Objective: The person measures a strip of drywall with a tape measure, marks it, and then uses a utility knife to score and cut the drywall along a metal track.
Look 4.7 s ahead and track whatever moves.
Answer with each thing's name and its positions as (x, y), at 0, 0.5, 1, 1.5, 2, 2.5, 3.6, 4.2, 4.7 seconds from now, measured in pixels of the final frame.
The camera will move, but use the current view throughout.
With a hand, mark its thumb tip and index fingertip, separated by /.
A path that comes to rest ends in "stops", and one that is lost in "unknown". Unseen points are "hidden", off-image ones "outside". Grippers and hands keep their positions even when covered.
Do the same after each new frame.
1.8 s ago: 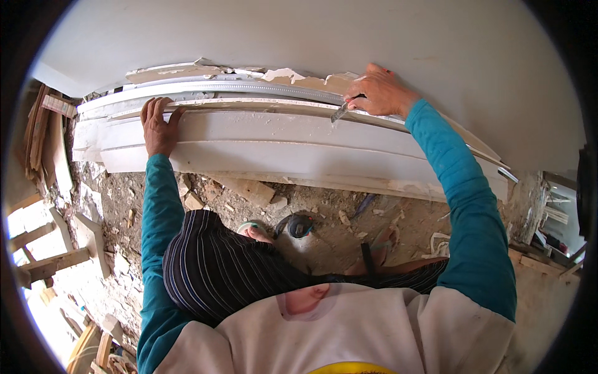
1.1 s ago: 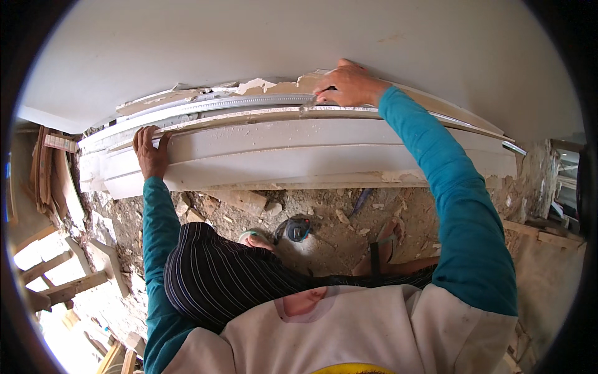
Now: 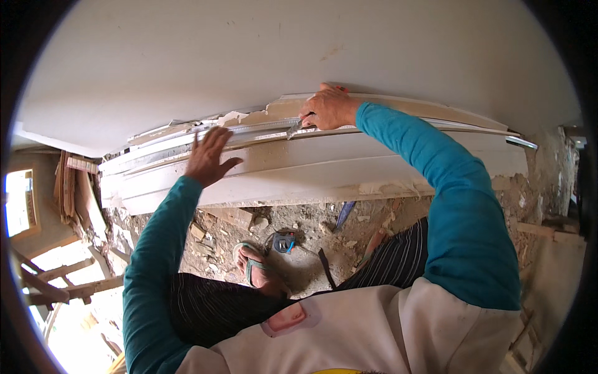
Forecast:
red utility knife: (306, 117) (306, 120) (305, 122) (373, 114) (368, 118) (305, 124) (361, 121) (316, 122) (334, 121)
long white drywall strip: (285, 139) (293, 145) (290, 148) (299, 144) (304, 152) (292, 150) hidden (300, 149) (296, 150)
left hand: (236, 160)/(227, 132) (249, 149)/(243, 144) (249, 151)/(243, 144) (248, 150)/(244, 144) (242, 156)/(247, 140) (246, 152)/(249, 141) unknown
right hand: (305, 125)/(305, 122) (303, 128)/(303, 126) (307, 130)/(306, 125) (374, 123)/(373, 119) (367, 122)/(367, 118) (307, 131)/(311, 125) (358, 128)/(359, 125) (315, 128)/(315, 125) (338, 128)/(338, 125)

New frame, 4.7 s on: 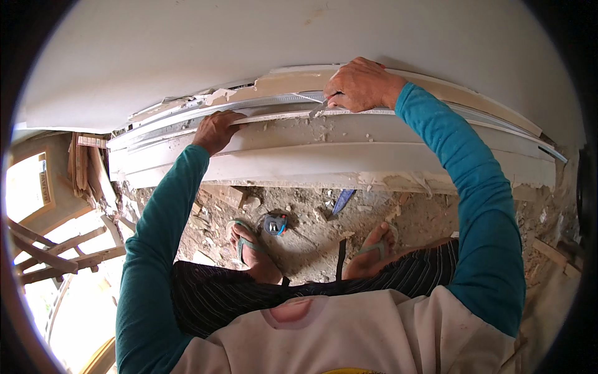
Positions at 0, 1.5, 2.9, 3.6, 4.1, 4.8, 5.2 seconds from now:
red utility knife: (333, 96) (327, 84) (387, 148) (387, 139) (385, 150) (360, 153) (364, 149)
long white drywall strip: (294, 126) (307, 117) (330, 117) (321, 114) (324, 114) (318, 116) (312, 123)
left hand: (243, 127)/(243, 119) (240, 124)/(241, 116) (242, 139)/(245, 125) (247, 135)/(249, 120) (247, 134)/(247, 120) (247, 134)/(248, 120) (246, 139)/(252, 127)
right hand: (336, 105)/(339, 101) (328, 104)/(334, 99) (379, 139)/(383, 145) (377, 116)/(377, 124) (382, 122)/(381, 132) (357, 125)/(357, 135) (356, 136)/(359, 143)

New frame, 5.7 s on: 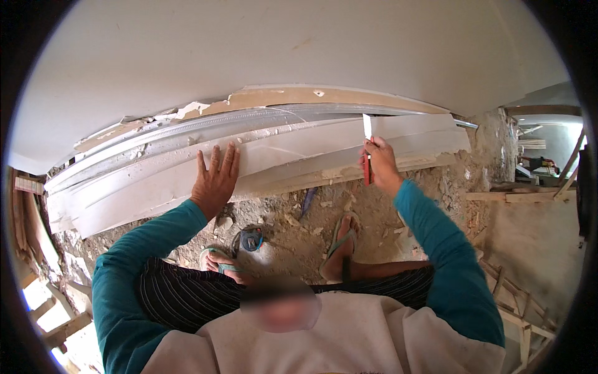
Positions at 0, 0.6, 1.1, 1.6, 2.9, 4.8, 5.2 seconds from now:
red utility knife: (367, 150) (349, 160) (341, 147) (337, 149) (322, 156) (373, 131) (373, 157)
long white drywall strip: (283, 148) (294, 136) (290, 133) (290, 133) (288, 133) (304, 148) (305, 163)
left hand: (228, 175)/(235, 150) (222, 155)/(230, 147) (229, 154)/(230, 146) (228, 153)/(229, 144) (227, 152)/(227, 143) (234, 192)/(236, 152) (227, 198)/(236, 159)
right hand: (365, 140)/(363, 145) (352, 144)/(347, 151) (340, 128)/(338, 135) (336, 129)/(335, 137) (322, 130)/(320, 137) (376, 146)/(365, 123) (370, 166)/(370, 144)

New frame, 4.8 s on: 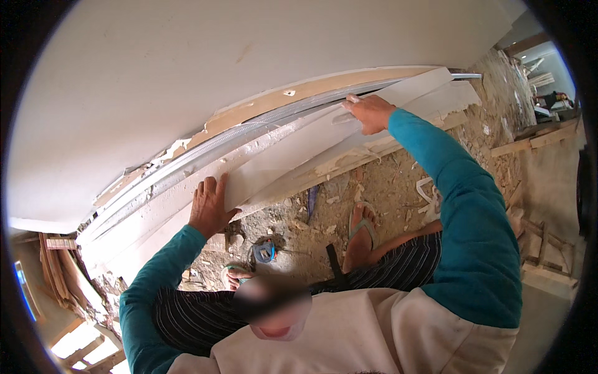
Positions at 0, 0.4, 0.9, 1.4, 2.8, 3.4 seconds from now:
red utility knife: (360, 112) (368, 139) (370, 138) (376, 124) hidden hidden
long white drywall strip: (290, 151) (295, 165) (289, 170) (293, 162) (278, 143) (279, 142)
long white drywall strip: (299, 172) (299, 172) (292, 179) (294, 172) (278, 150) (278, 152)
left hand: (235, 211)/(226, 174) (231, 217)/(226, 180) (234, 218)/(227, 193) (230, 214)/(224, 193) (219, 197)/(209, 166) (221, 197)/(208, 165)
right hand: (367, 127)/(349, 107) (368, 149)/(361, 127) (366, 148)/(366, 128) (373, 138)/(374, 127) (362, 122)/(346, 101) (362, 123)/(349, 102)

